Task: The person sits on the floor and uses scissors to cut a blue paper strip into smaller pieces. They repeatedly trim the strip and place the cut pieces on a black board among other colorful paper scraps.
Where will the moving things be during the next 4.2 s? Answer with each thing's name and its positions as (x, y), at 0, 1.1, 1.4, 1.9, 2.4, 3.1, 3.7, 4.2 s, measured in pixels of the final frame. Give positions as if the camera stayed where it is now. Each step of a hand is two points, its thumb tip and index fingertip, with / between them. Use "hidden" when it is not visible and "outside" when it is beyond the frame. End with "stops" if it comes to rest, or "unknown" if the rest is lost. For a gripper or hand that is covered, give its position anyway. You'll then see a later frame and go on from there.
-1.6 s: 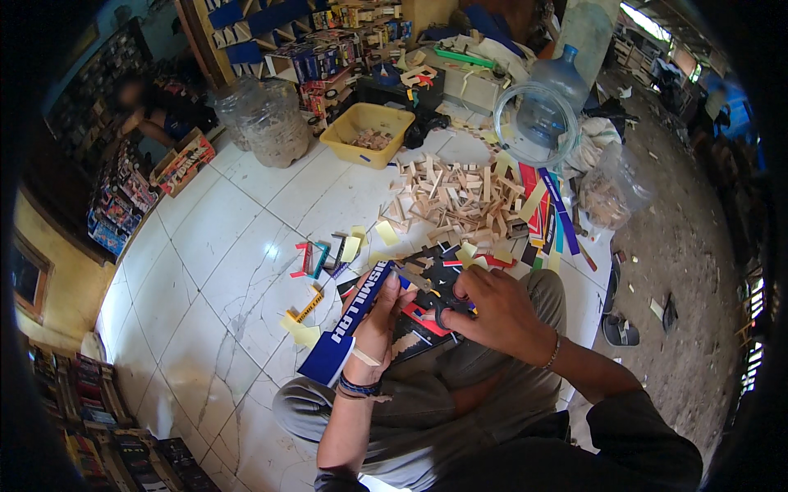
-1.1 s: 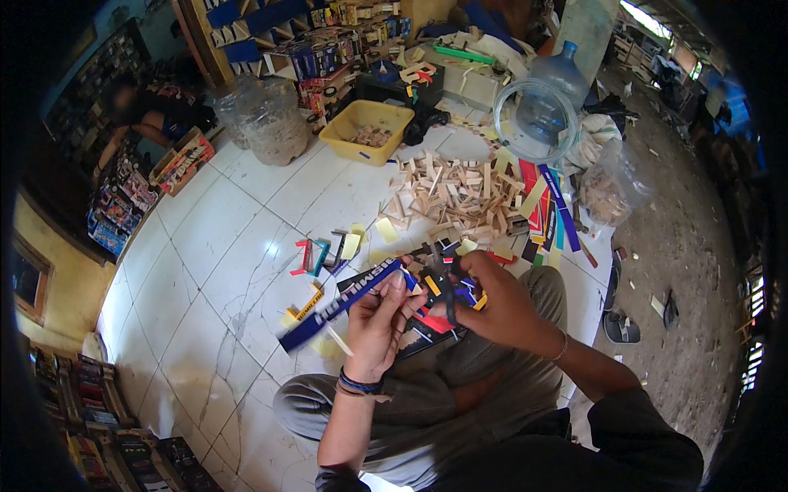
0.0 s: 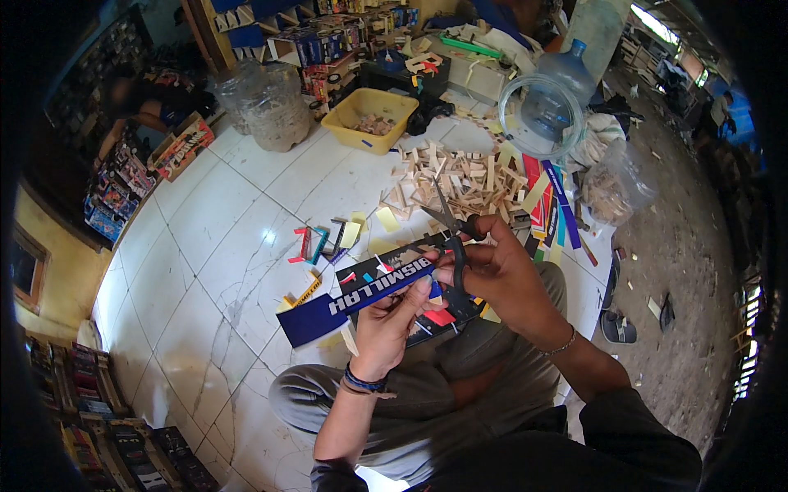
black-handled scissors: (454, 231) (455, 232) (467, 250) (451, 280) (451, 282) stops
blue BISMILLAH paper strip: (363, 296) (359, 280) (370, 303) (386, 318) (364, 311) (366, 316) (361, 313) (367, 320)
left hand: (422, 283)/(426, 258) (417, 277)/(430, 258) (407, 273)/(415, 259) (395, 276)/(394, 255) (397, 270)/(397, 255) (404, 272)/(406, 260) (404, 271)/(410, 265) (405, 272)/(409, 259)
right hand: (447, 274)/(461, 232) (451, 269)/(463, 234) (461, 284)/(484, 244) (466, 307)/(486, 281) (469, 306)/(488, 285) (466, 316)/(483, 297) (475, 315)/(492, 294) (477, 320)/(492, 300)

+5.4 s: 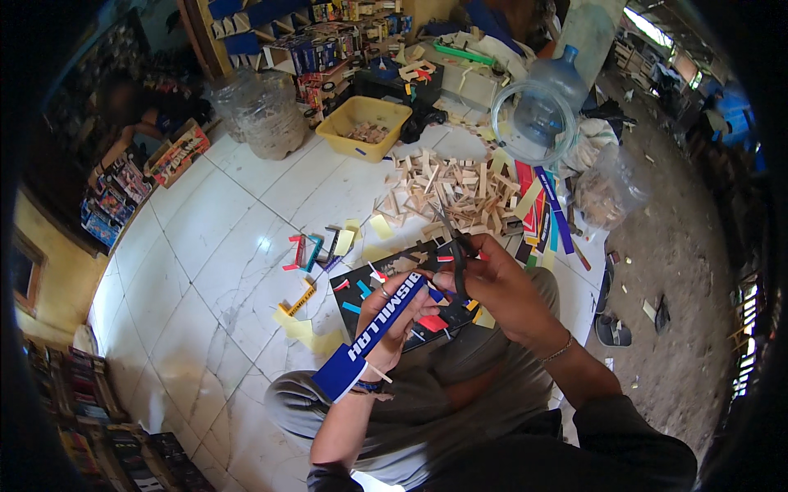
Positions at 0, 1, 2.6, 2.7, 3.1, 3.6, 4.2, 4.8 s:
black-handled scissors: (457, 245) (479, 284) (437, 322) (437, 323) (434, 321) (471, 265) (437, 277) (464, 282)
blue BISMILLAH paper strip: (376, 331) (445, 339) (431, 332) (431, 333) (427, 330) (440, 321) (442, 338) (466, 342)
left hand: (421, 290)/(427, 272) (414, 288)/(420, 271) (389, 301)/(388, 302) (389, 301)/(388, 302) (388, 300)/(387, 300) (387, 294)/(394, 289) (399, 309)/(410, 294) (439, 314)/(442, 297)
right hand: (448, 275)/(453, 250) (460, 305)/(477, 269) (452, 354)/(474, 322) (452, 353)/(475, 322) (451, 352)/(473, 322) (454, 304)/(465, 277) (434, 300)/(425, 284) (464, 303)/(451, 286)

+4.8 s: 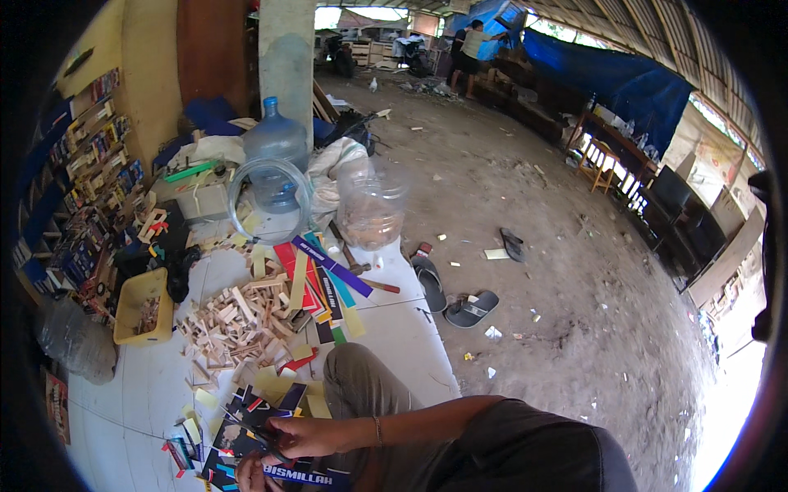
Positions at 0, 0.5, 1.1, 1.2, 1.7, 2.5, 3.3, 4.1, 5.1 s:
black-handled scissors: (261, 437) (319, 446) (320, 446) (312, 446) (312, 465) (315, 473) (274, 459) (283, 420) (278, 440)
blue BISMILLAH paper strip: (305, 476) (319, 479) (320, 475) (310, 474) (284, 482) (295, 484) (267, 468) (167, 447) (236, 416)
left hand: (266, 472)/(256, 459) (320, 490)/(295, 474) (307, 480)/(286, 464) (298, 480)/(278, 469) outside/(270, 490) (287, 489)/(273, 483) (250, 472)/(241, 471) (166, 481)/(155, 469) (229, 459)/(213, 436)
right hand: (267, 460)/(260, 441) (345, 467)/(305, 449) (351, 470)/(326, 448) (336, 456)/(320, 432) (348, 470)/(337, 440) (350, 477)/(347, 450) (316, 462)/(317, 439) (304, 421)/(298, 409) (238, 399)/(233, 397)

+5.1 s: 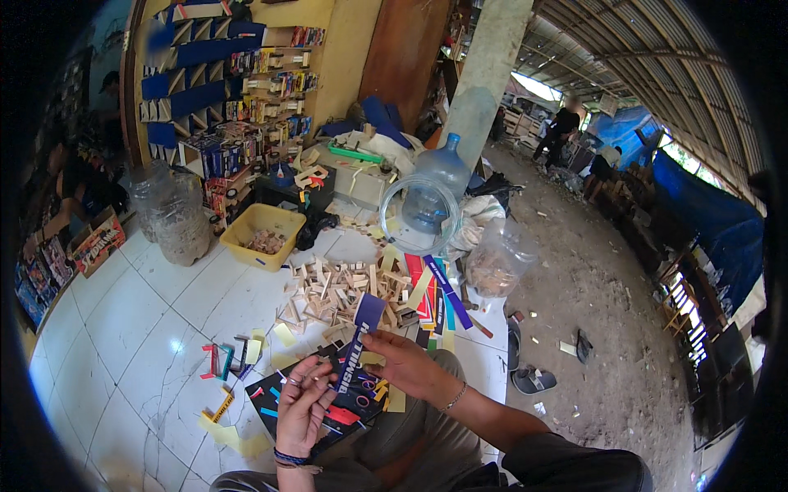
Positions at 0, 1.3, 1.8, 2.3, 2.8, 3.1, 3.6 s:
blue BISMILLAH paper strip: (353, 352) (351, 385) (373, 382) (359, 400) (363, 380) (369, 381) (342, 384)
left hand: (317, 383)/(311, 359) (322, 383)/(310, 371) (349, 395)/(340, 375) (335, 394)/(331, 381) (320, 381)/(319, 358) (340, 396)/(325, 353) (333, 386)/(302, 355)
right hand: (369, 339)/(359, 337) (357, 392)/(357, 382) (372, 369)/(360, 373) (362, 394)/(355, 384) (368, 373)/(356, 371) (365, 370)/(351, 375) (365, 384)/(366, 369)

